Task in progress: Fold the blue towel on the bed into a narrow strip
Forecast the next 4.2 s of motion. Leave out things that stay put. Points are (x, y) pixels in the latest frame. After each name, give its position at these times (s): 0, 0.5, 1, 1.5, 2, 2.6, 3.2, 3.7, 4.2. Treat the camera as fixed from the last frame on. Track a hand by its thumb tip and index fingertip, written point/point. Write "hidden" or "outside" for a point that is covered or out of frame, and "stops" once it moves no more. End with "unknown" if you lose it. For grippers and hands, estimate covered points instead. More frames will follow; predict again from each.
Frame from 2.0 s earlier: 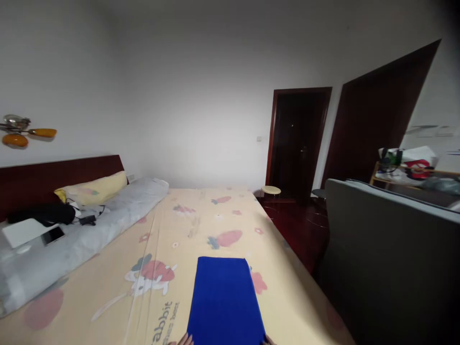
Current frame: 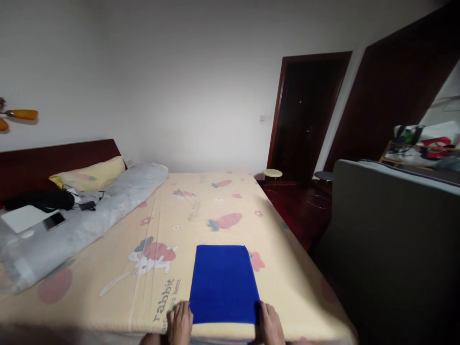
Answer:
left hand: (188, 311)/(191, 304) (187, 312)/(194, 306) (219, 321)/(224, 307) (188, 328)/(197, 310) (189, 323)/(199, 305) (185, 320)/(191, 318) (184, 303)/(188, 300) (182, 311)/(188, 299) (211, 322)/(214, 303)
right hand: (259, 313)/(257, 305) (264, 309)/(261, 310) (229, 323)/(223, 311) (260, 329)/(254, 310) (260, 324)/(251, 309) (259, 320)/(256, 319) (260, 304)/(259, 306) (262, 311)/(260, 306) (241, 322)/(231, 306)

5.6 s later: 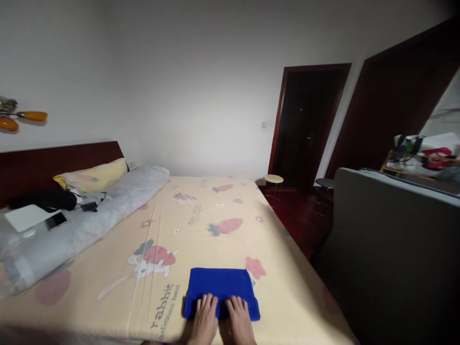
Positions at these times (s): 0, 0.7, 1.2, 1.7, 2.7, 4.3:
blue towel: (221, 291) (220, 290) (220, 289) (218, 309) (218, 303) (213, 307)
left hand: (210, 318)/(215, 299) (189, 306)/(198, 292) (190, 303)/(197, 289) (183, 331)/(192, 312) (191, 324)/(197, 303) (195, 329)/(203, 295)
right hand: (230, 318)/(223, 302) (244, 306)/(239, 293) (245, 304)/(239, 291) (253, 329)/(241, 311) (248, 316)/(241, 299) (231, 319)/(224, 291)

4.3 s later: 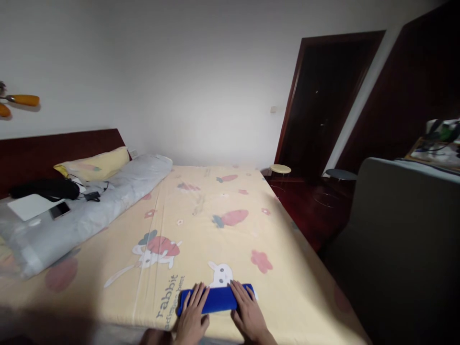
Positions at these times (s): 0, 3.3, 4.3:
blue towel: (218, 299) (249, 292) (299, 231)
left hand: (200, 319)/(208, 287) (233, 324)/(232, 301) (229, 315)/(231, 298)
right hand: (237, 312)/(230, 284) (261, 276)/(256, 262) (317, 242)/(311, 234)

